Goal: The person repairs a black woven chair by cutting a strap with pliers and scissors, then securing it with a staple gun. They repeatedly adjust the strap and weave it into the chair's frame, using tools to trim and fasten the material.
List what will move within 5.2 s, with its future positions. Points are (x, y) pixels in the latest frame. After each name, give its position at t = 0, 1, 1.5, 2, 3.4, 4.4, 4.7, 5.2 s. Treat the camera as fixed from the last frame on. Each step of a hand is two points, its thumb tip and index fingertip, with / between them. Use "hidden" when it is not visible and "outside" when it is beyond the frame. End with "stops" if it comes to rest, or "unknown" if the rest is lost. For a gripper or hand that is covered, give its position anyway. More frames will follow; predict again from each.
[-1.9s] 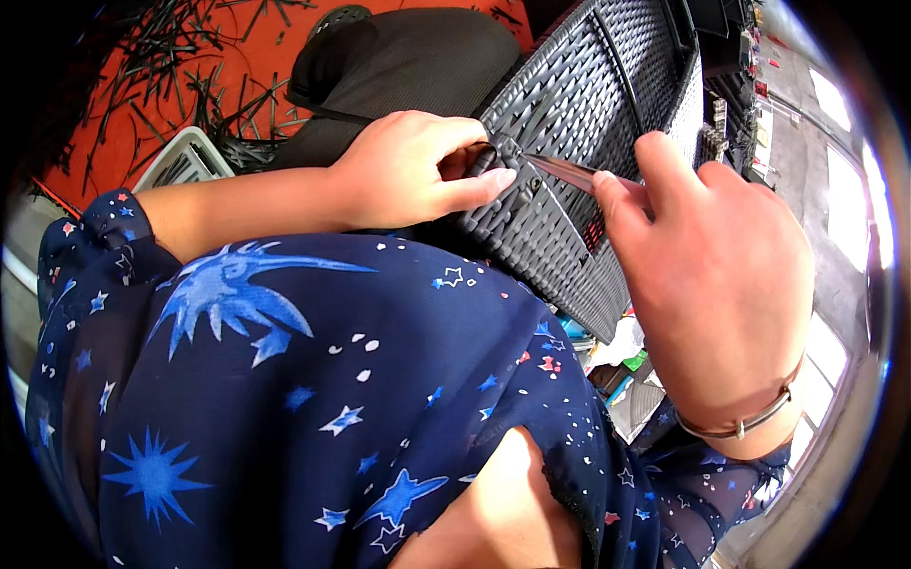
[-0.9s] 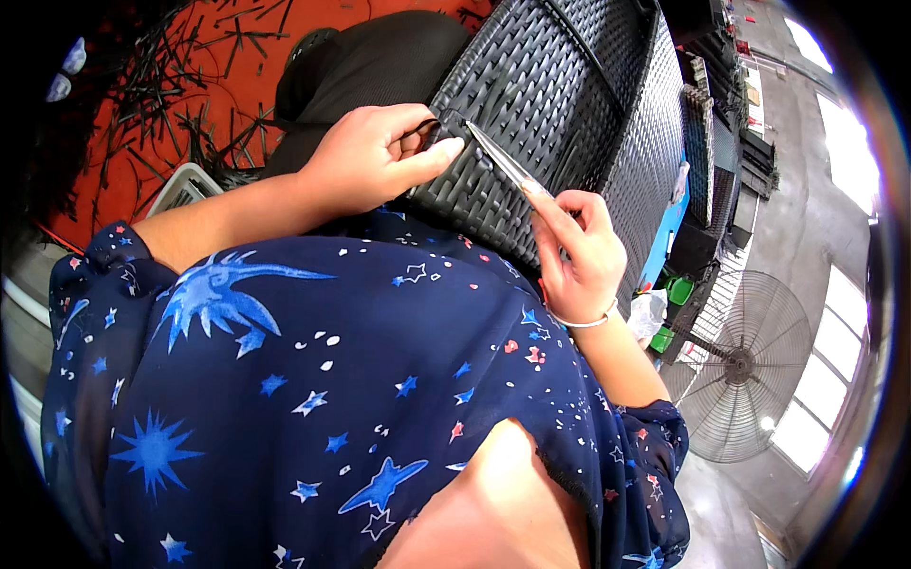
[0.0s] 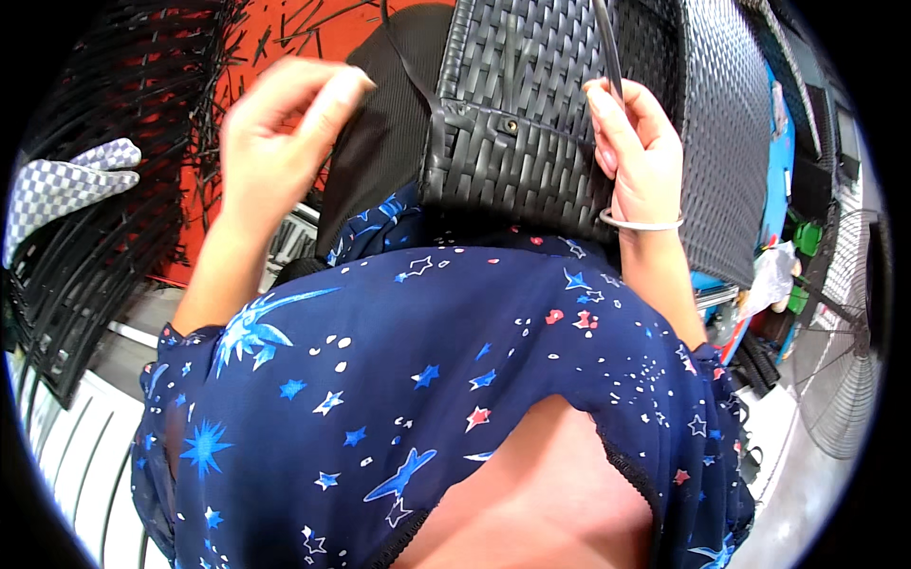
black woven chair panel: (598, 114) (596, 136) (605, 125) (610, 128) (646, 67) (588, 86) (600, 56) outside
metal scissors: (611, 57) (580, 63) hidden hidden hidden hidden hidden hidden
short black wicker strap: (406, 64) (466, 40) (506, 43) hidden hidden hidden hidden hidden
left hand: (362, 88)/(363, 76) (460, 73)/(448, 88) (469, 89)/(421, 100) (409, 109)/(426, 87) (505, 161)/(412, 153) (416, 84)/(427, 90) (366, 47)/(389, 50) unknown
right hand: (591, 97)/(585, 85) (578, 92)/(573, 74) (699, 136)/(688, 107) (739, 297)/(742, 295) (740, 87)/(756, 76) (786, 209)/(780, 229) (780, 201)/(772, 219) (747, 53)/(719, 56)

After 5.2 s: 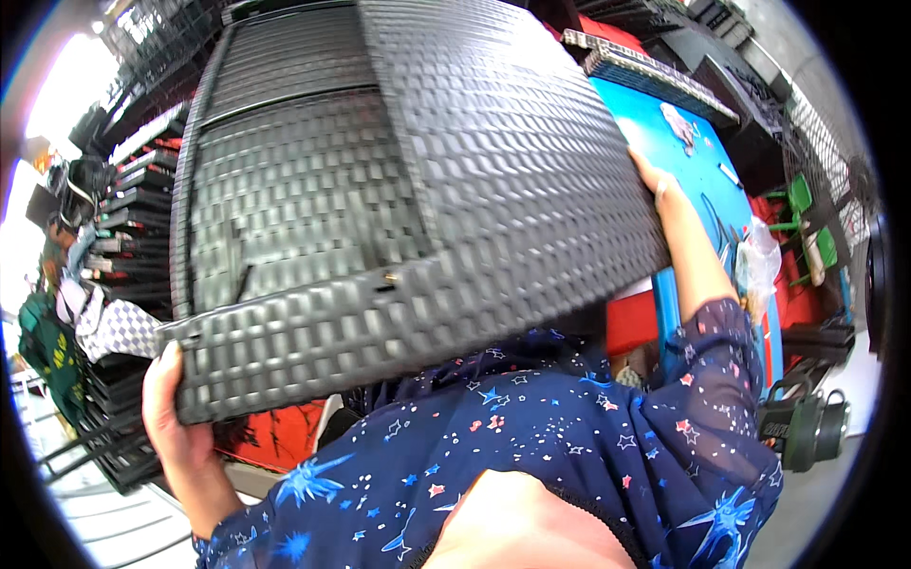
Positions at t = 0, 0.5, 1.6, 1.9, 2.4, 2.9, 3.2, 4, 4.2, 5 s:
black woven chair panel: (399, 192) (274, 210) (416, 340) (432, 399) (428, 413) (435, 390) (426, 379) (423, 357) (428, 350) (378, 310)
long black wicker strap: hidden hidden (448, 318) (457, 338) (423, 359) (422, 350) (419, 352) (375, 357) (381, 329) (384, 364)
left hand: (161, 353)/(175, 336) (37, 400)/(43, 368) (383, 368)/(382, 347) (420, 386)/(415, 360) (408, 376)/(402, 369) (399, 396)/(394, 389) (396, 401)/(388, 397) (350, 350)/(348, 335) (367, 345)/(365, 333) (385, 387)/(377, 373)
right hand: (624, 146)/(616, 167) (452, 170)/(457, 188) (454, 331)/(422, 332) (455, 378)/(444, 337) (455, 356)/(434, 340) (456, 352)/(436, 330) (450, 352)/(433, 333) (459, 338)/(441, 315) (470, 333)/(451, 304) (458, 352)/(451, 316)

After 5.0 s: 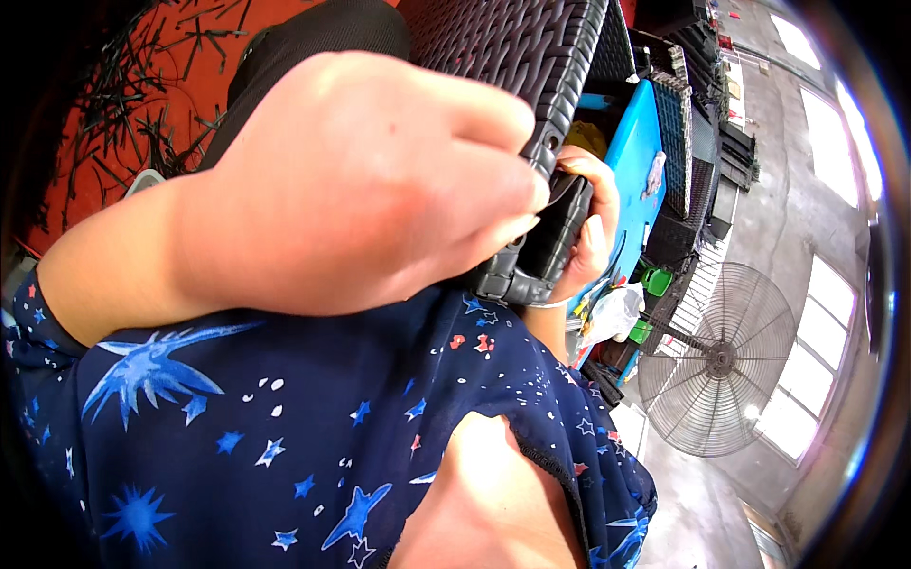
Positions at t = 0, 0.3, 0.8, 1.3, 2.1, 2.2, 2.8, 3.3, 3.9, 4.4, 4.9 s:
black woven chair panel: (527, 78) (511, 101) (563, 96) (569, 90) (522, 113) (526, 106) (512, 116) (506, 108) (521, 113) (486, 93) (493, 148)
long black wicker strap: (561, 189) (567, 196) hidden hidden hidden hidden hidden hidden (492, 128) (604, 170) (527, 212)
left hand: (486, 211)/(523, 188) (477, 265)/(521, 240) (533, 244)/(499, 248) (496, 193)/(459, 206) (406, 241)/(369, 277) (394, 259)/(362, 293) (375, 307)/(350, 318) (377, 308)/(349, 314) (416, 176)/(463, 115) (617, 34)/(639, 21) (637, 44)/(611, 34)
right hand: (596, 225)/(557, 157) (570, 208)/(546, 161) (550, 169)/(509, 158) (525, 133)/(465, 107) (509, 169)/(467, 89) (516, 174)/(470, 102) (517, 207)/(479, 148) (504, 190)/(453, 140) (516, 176)/(458, 129) (583, 207)/(571, 187) (530, 253)/(505, 283)

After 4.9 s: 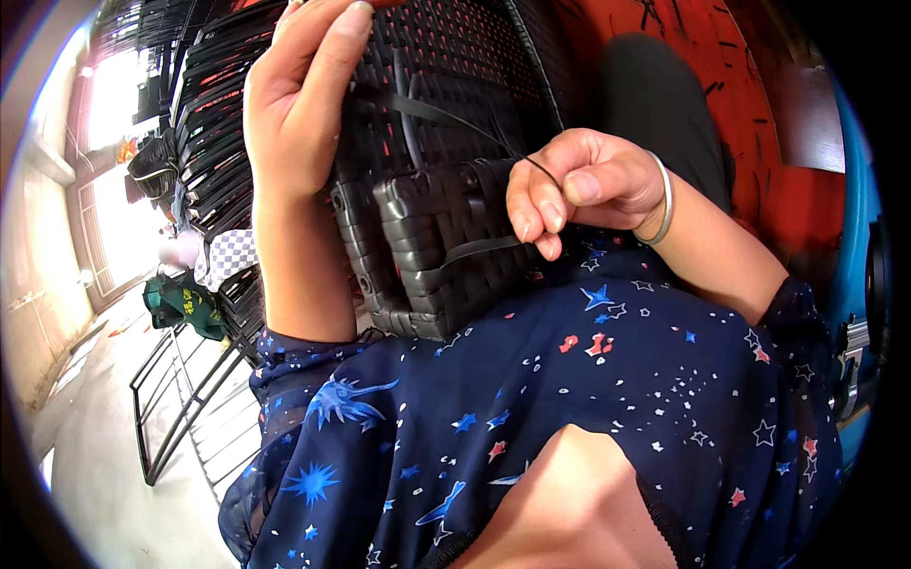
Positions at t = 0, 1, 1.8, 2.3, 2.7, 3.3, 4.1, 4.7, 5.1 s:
black woven chair panel: (441, 149) (451, 152) (365, 156) (406, 128) (468, 78) (510, 6) (489, 81) (525, 95) (525, 95)
long black wicker strap: (520, 156) (487, 221) (573, 144) (565, 48) hidden hidden hidden outside outside
left hand: (358, 16)/outside (313, 19)/outside (359, 11)/outside outside (442, 136)/(420, 106) (445, 116)/(431, 92) (475, 139)/(455, 110) stops
right hand: (580, 183)/(558, 230) (548, 94)/(543, 163) (560, 80)/(559, 106) (584, 63)/(568, 93) (575, 71)/(560, 96) unknown

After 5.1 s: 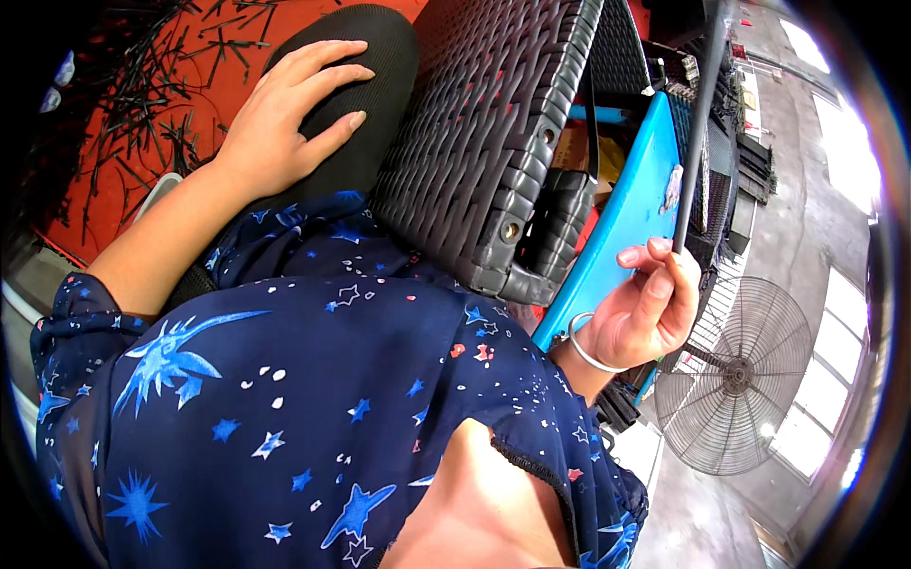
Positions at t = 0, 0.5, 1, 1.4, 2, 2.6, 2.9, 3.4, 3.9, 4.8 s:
long black wicker strap: (700, 128) (647, 183) (746, 197) (738, 143) (577, 55) (565, 55) (553, 68) (616, 111) (631, 99) (586, 144)
left hand: (346, 116)/(360, 75) (475, 99)/(573, 46) (591, 126)/(591, 101) (717, 189)/(672, 165) (624, 109)/(554, 148) (591, 123)/(561, 133) (549, 142)/(575, 125) (595, 160)/(588, 142) (597, 152)/(589, 145) (642, 136)/(656, 111)
right hand: (657, 275)/(668, 250) (668, 307)/(687, 284) (825, 371)/(842, 290) (753, 145)/(753, 103) (572, 162)/(572, 134) (561, 142)/(550, 144) (563, 145)/(542, 157) (579, 162)/(566, 142) (563, 172)/(579, 162) (542, 171)/(540, 157)

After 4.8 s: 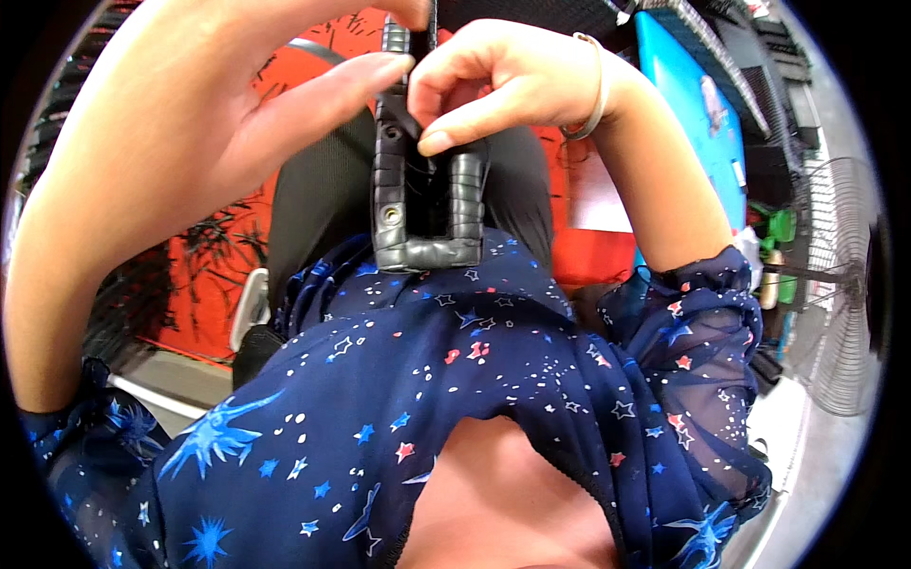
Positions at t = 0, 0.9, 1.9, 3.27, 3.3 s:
black woven chair panel: (423, 164) (345, 109) (435, 113) (355, 204) (356, 203)
long black wicker strap: (406, 117) (253, 194) (266, 188) (138, 436) (136, 426)
left hand: (379, 81)/(381, 45) (272, 202)/(262, 186) (258, 182)/(253, 137) (166, 459)/(133, 405) (169, 443)/(146, 393)
right hand: (422, 161)/(426, 148) (354, 222)/(335, 171) (316, 241)/(330, 196) (324, 266)/(290, 227) (328, 266)/(292, 228)

